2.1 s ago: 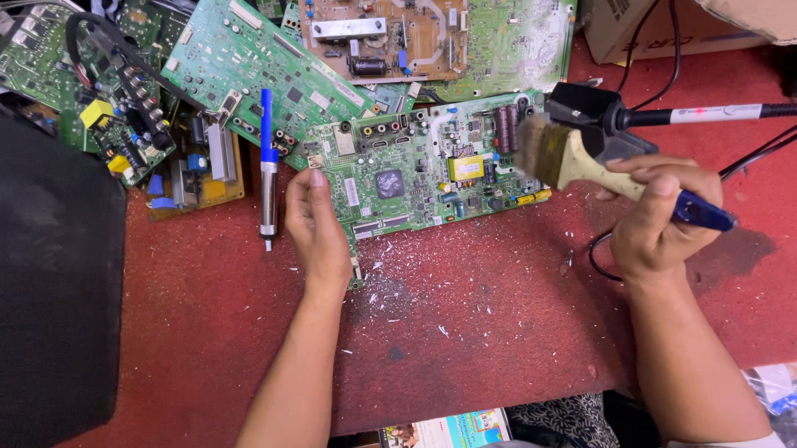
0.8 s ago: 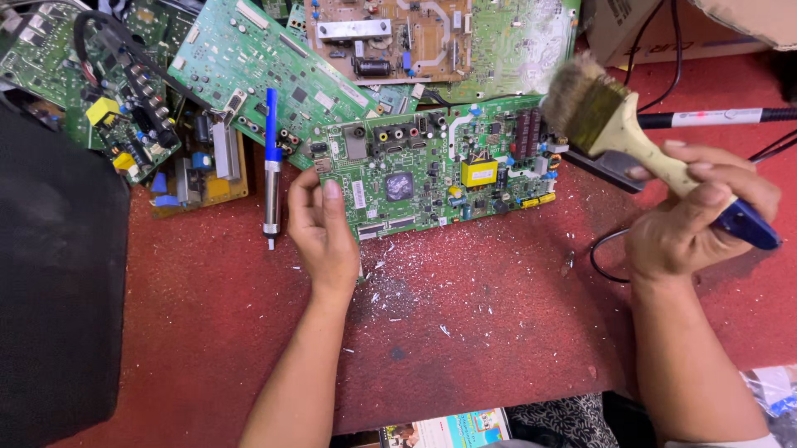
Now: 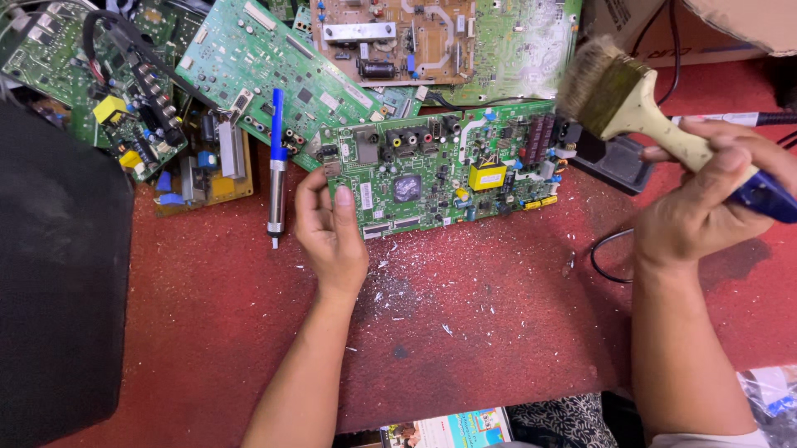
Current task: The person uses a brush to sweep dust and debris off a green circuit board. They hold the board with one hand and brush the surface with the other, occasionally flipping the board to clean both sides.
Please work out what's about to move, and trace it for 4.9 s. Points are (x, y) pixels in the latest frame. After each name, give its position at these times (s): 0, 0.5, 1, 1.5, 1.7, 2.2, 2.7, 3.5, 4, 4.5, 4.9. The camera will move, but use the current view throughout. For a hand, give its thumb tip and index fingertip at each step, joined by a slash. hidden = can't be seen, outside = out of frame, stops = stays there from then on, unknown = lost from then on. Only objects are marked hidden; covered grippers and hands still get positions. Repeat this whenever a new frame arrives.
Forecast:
paintbrush with cream and blue handle: (660, 129) (609, 151) (547, 164) (588, 183) (531, 214) (558, 204) (562, 214) (551, 220) (568, 223) (569, 213) (591, 210)
left hand: (345, 193)/(333, 174) (345, 193)/(335, 175) (344, 192)/(332, 171) (343, 189)/(333, 170) (341, 187)/(335, 170) (340, 184)/(332, 169) (343, 183)/(329, 166) (332, 173)/(325, 162) stops
right hand: (743, 153)/(730, 148) (676, 200)/(673, 180) (607, 217)/(597, 191) (680, 201)/(663, 188) (596, 242)/(583, 223) (639, 228)/(624, 213) (642, 242)/(623, 225) (612, 234)/(596, 226) (629, 212)/(610, 216) (631, 217)/(613, 215) (651, 194)/(635, 205)

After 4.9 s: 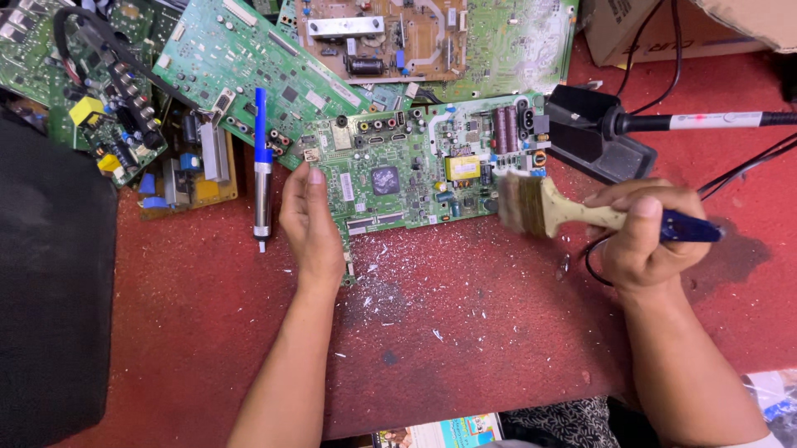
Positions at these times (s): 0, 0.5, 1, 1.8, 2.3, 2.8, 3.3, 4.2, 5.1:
paintbrush with cream and blue handle: (584, 214) (589, 199) (602, 208) (628, 196) (626, 199) (626, 191) (586, 193) (554, 178) (514, 187)
right hand: (646, 199)/(630, 209) (651, 194)/(635, 196) (681, 206)/(657, 208) (713, 194)/(697, 192) (699, 178)/(679, 181) (702, 179)/(674, 170) (644, 198)/(622, 184) (614, 215)/(601, 194) (566, 240)/(557, 220)

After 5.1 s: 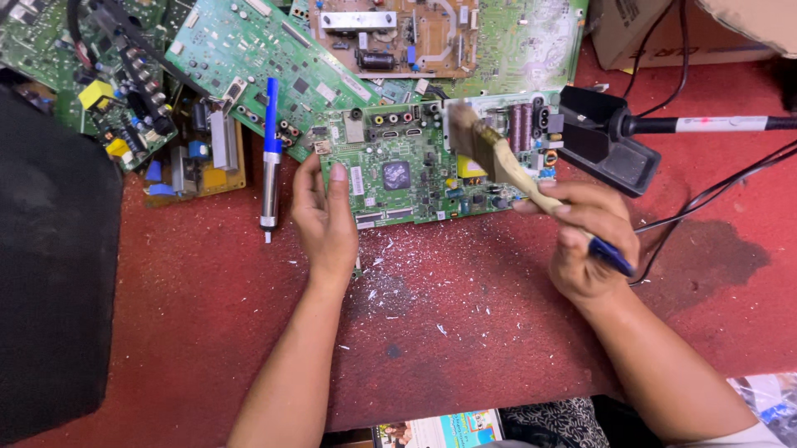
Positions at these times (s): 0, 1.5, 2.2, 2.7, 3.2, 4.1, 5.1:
green circuit board with yellow transformer: (436, 162) (434, 162) (436, 161) (437, 160) (434, 158) (440, 150) (438, 145)
paintbrush with cream and blue handle: (523, 182) (461, 204) (432, 200) (373, 178) (368, 242) (413, 236) (393, 292)
left hand: (335, 171)/(322, 154) (313, 172)/(317, 152) (299, 178)/(318, 153) (297, 179)/(322, 150) (279, 181)/(326, 151) (237, 177)/(320, 128) (226, 177)/(325, 126)
right hand: (575, 234)/(565, 215) (478, 260)/(477, 250) (446, 254)/(441, 249) (385, 238)/(379, 234) (384, 295)/(379, 294) (431, 293)/(427, 290) (421, 356)/(415, 338)

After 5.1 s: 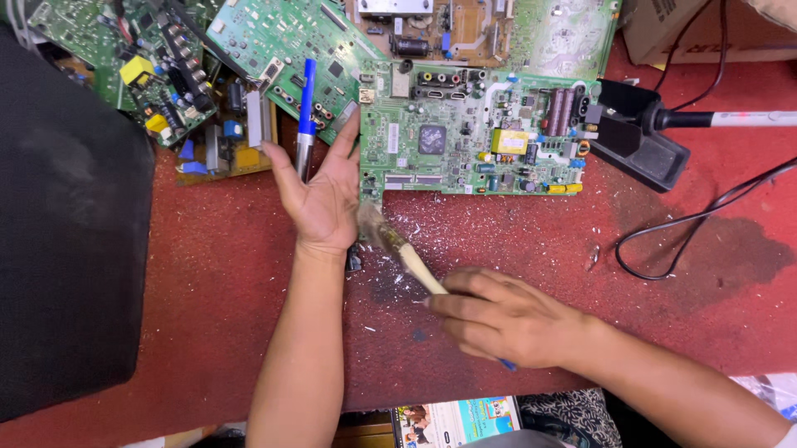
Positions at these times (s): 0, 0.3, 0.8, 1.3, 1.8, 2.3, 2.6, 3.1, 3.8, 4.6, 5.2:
paintbrush with cream and blue handle: (423, 275) (470, 239) (484, 214) (540, 174) (547, 165) (547, 154) (541, 157) (553, 144) (586, 154) (583, 149) (618, 111)
left hand: (266, 154)/(360, 109) (314, 144)/(356, 117) (358, 150)/(354, 122) (366, 151)/(356, 124) (366, 155)/(353, 128) (366, 153)/(357, 125) (367, 153)/(358, 125) (372, 156)/(360, 126) (377, 159)/(356, 129) (379, 157)/(351, 128) (382, 164)/(353, 129)
right hand: (450, 339)/(443, 322) (481, 310)/(478, 288) (494, 268)/(490, 260) (548, 217)/(544, 214) (567, 201)/(556, 206) (550, 189)/(544, 185) (538, 191)/(538, 183) (553, 185)/(552, 178) (588, 187)/(589, 179) (585, 193)/(576, 185) (627, 159)/(648, 147)

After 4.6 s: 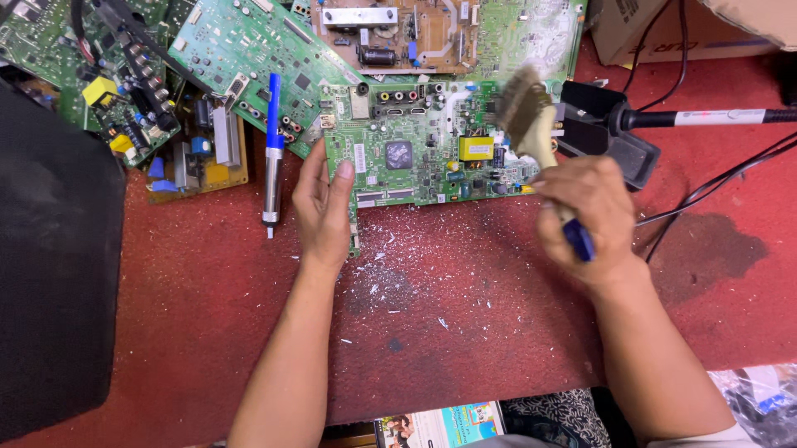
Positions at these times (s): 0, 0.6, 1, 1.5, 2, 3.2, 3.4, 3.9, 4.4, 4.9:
paintbrush with cream and blue handle: (544, 154) (575, 116) (641, 113) (611, 119) (656, 108) (648, 110) (627, 107) (606, 154) (639, 168) (634, 169)
left hand: (346, 168)/(321, 139) (348, 176)/(320, 140) (331, 168)/(324, 147) (330, 168)/(322, 146) (332, 170)/(325, 148) (337, 164)/(321, 146) (335, 165)/(320, 146) (339, 163)/(322, 145) (353, 166)/(314, 146) (314, 166)/(301, 129)
right hand: (548, 198)/(539, 190) (587, 163)/(606, 151) (683, 144)/(715, 138) (652, 153)/(676, 142) (693, 141)/(716, 136) (677, 136)/(694, 127) (642, 130)/(650, 123) (642, 152)/(658, 143) (678, 164)/(692, 150) (674, 158)/(691, 153)

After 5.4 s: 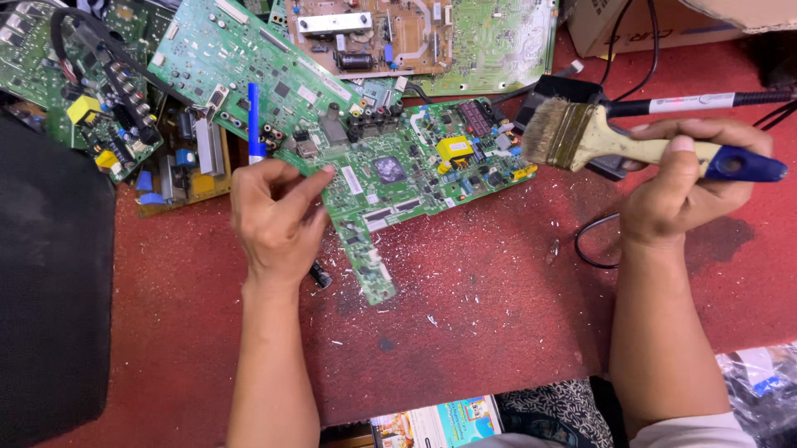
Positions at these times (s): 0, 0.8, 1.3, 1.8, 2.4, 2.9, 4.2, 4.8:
green circuit board with yellow transformer: (417, 162) (357, 119) (359, 122) (361, 125) (359, 126) (375, 144) (386, 153) (379, 152)
paintbrush with cream and blue handle: (628, 148) (592, 129) (468, 138) (435, 182) (485, 142) (480, 167) (448, 183) (494, 128)
left hand: (321, 183)/(321, 171) (277, 163)/(282, 184) (261, 177)/(278, 176) (260, 174)/(280, 173) (258, 175)/(281, 178) (271, 172)/(294, 177) (280, 162)/(302, 175) (276, 164)/(302, 181)
right hand: (686, 142)/(700, 133) (655, 144)/(670, 135) (497, 199)/(496, 179) (453, 222)/(444, 222) (496, 180)/(489, 181) (495, 195)/(488, 202) (470, 220)/(460, 229) (507, 164)/(498, 158)

